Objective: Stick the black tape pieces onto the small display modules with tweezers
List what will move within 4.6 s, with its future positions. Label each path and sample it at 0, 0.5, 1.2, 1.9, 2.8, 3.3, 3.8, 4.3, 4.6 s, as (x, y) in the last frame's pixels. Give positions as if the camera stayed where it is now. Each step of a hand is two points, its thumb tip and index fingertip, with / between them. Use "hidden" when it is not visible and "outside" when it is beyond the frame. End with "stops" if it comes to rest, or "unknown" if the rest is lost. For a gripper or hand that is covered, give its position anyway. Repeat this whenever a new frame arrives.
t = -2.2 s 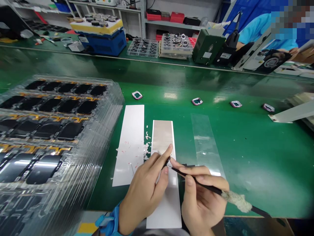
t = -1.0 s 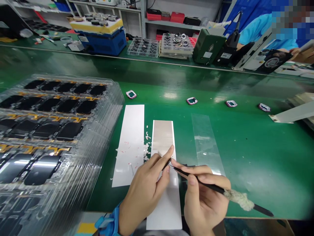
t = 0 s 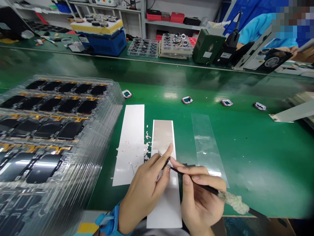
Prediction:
black tweezers with tape wrap: (216, 191) (215, 190) (218, 192) (230, 185) (200, 99) (173, 162) (182, 163) stops
small display module: (165, 163) (165, 163) (166, 166) (163, 163) (190, 98) (170, 96) stops
left hand: (166, 168)/(174, 144) (165, 167)/(173, 144) (165, 167)/(176, 148) (165, 164)/(173, 146) (137, 140)/(138, 134) (135, 139)/(127, 133) (134, 138)/(124, 132) (131, 138)/(124, 129) (137, 143)/(128, 126)
right hand: (186, 175)/(196, 182) (186, 175)/(195, 182) (191, 177)/(201, 184) (201, 171)/(199, 170) (195, 99)/(196, 99) (163, 158)/(157, 143) (173, 150)/(167, 144) (174, 150)/(168, 145) (175, 148)/(169, 144)

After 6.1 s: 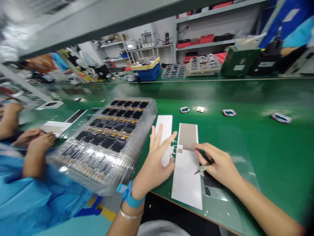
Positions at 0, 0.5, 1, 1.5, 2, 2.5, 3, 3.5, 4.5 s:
black tweezers with tape wrap: (205, 167) (206, 165) (208, 162) (185, 177) (181, 173) (183, 147) (186, 150) (187, 149) (187, 154)
small display module: (82, 136) (78, 136) (120, 146) (169, 157) (170, 156) (173, 168) (165, 157) stops
left hand: (169, 157)/(175, 143) (75, 129)/(72, 133) (77, 131)/(77, 137) (171, 153)/(176, 157) (171, 155)/(176, 156) (177, 164)/(177, 168) (165, 152)/(166, 156) (167, 154)/(167, 157) (164, 152)/(164, 157)
right hand: (197, 152)/(191, 147) (196, 154)/(192, 148) (197, 151)/(193, 146) (178, 156)/(173, 154) (180, 155)/(173, 151) (175, 146)/(172, 147) (167, 149)/(169, 155) (167, 151)/(170, 156) (168, 152)/(169, 156)

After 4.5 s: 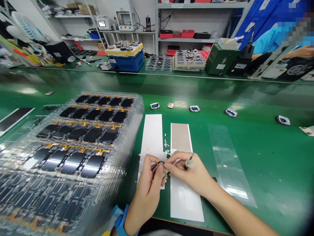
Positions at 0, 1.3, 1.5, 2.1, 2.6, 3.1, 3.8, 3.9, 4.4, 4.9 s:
black tweezers with tape wrap: (188, 165) (188, 162) (188, 162) (188, 162) (203, 149) (200, 149) (227, 154) (244, 175) (232, 183) (231, 183)
small display module: (158, 168) (161, 169) (160, 170) (160, 169) (186, 184) (188, 183) (184, 173) (176, 169) (182, 173) (182, 174)
white backing sheet with gray stickers: (184, 167) (184, 167) (184, 167) (184, 167) (184, 167) (184, 167) (187, 170) (192, 167) stops
small gray sticker piece: hidden hidden hidden hidden hidden hidden (188, 158) (192, 164) (185, 175) (184, 175)
left hand: (160, 164)/(160, 170) (164, 166)/(161, 169) (167, 167)/(160, 169) (167, 166)/(160, 168) (186, 185)/(192, 182) (183, 184)/(192, 178) (184, 175)/(188, 175) (181, 167)/(181, 166) (179, 165)/(184, 169) (180, 165)/(183, 171)
right hand: (165, 164)/(166, 168) (164, 163)/(167, 169) (164, 164)/(166, 170) (164, 161)/(166, 169) (192, 151)/(192, 153) (188, 150)/(190, 151) (208, 154)/(213, 154) (221, 166)/(228, 168) (211, 175)/(219, 179) (212, 175)/(217, 178)

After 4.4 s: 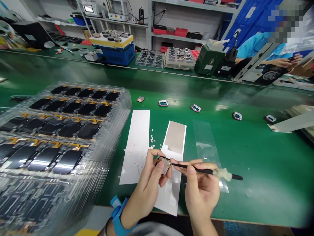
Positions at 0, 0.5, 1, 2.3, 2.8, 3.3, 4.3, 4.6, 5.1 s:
black tweezers with tape wrap: (206, 171) (205, 171) (219, 170) (238, 193) (240, 207) (233, 201) (224, 197) (223, 198) (223, 200)
small display module: (164, 165) (163, 166) (157, 166) (185, 188) (178, 182) (179, 178) (179, 171) stops
small gray sticker piece: (166, 167) (165, 167) (158, 166) hidden hidden hidden hidden hidden hidden
small black tape piece: hidden hidden hidden (197, 185) (189, 183) (187, 178) (183, 172) stops
left hand: (161, 158)/(166, 161) (162, 157)/(165, 163) (163, 160)/(158, 163) (187, 189)/(187, 195) (185, 183)/(192, 182) (182, 178)/(191, 163) (178, 175)/(186, 155) stops
right hand: (190, 165)/(195, 169) (190, 165)/(194, 168) (202, 163)/(209, 165) (219, 187)/(225, 189) (214, 193)/(231, 201) (212, 188)/(227, 196) (203, 183)/(216, 190) (202, 185)/(216, 193) (200, 186)/(213, 193)

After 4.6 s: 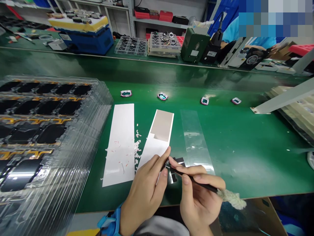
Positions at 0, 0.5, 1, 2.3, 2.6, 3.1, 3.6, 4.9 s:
black tweezers with tape wrap: (206, 186) (206, 187) (206, 186) (185, 90) (192, 109) (153, 179) (142, 176) (149, 147)
small display module: (164, 164) (165, 165) (165, 165) (153, 90) stops
small display module: hidden hidden hidden hidden outside (125, 171) (130, 162) (126, 164)
left hand: (165, 167)/(172, 146) (164, 169)/(171, 146) (164, 167)/(172, 146) outside outside (119, 175)/(134, 168) (135, 160)/(137, 162) (130, 160)/(128, 161)
right hand: (186, 175)/(199, 182) (185, 176)/(196, 183) (185, 176)/(197, 182) (177, 94)/(183, 99) (181, 114)/(187, 116) (141, 165)/(132, 159) (144, 158)/(136, 156) (130, 157)/(135, 162)

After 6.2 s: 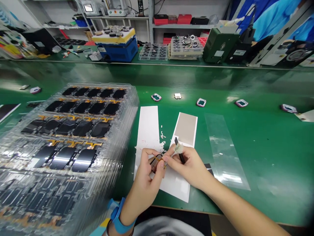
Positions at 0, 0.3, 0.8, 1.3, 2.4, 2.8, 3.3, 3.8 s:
black tweezers with tape wrap: (180, 153) (207, 129) (215, 134) (213, 135) (219, 136) (241, 172) (233, 174) (233, 174)
small display module: (157, 162) (167, 163) (192, 165) (189, 163) (190, 162) (179, 159) (181, 163) (181, 164)
white backing sheet with gray stickers: (181, 152) (181, 152) (180, 156) (183, 159) stops
small gray sticker piece: hidden hidden (183, 142) (183, 142) (187, 145) (187, 163) (183, 165) (183, 165)
left hand: (161, 159)/(158, 159) (169, 163)/(171, 164) (188, 167)/(195, 162) (186, 163)/(191, 153) (187, 162)/(193, 156) (177, 155)/(180, 160) stops
right hand: (162, 157)/(164, 164) (199, 131)/(190, 142) (200, 136)/(202, 137) (197, 136)/(198, 137) (205, 137)/(207, 138) (212, 165)/(219, 168) (204, 164)/(213, 167) (206, 165)/(212, 169)

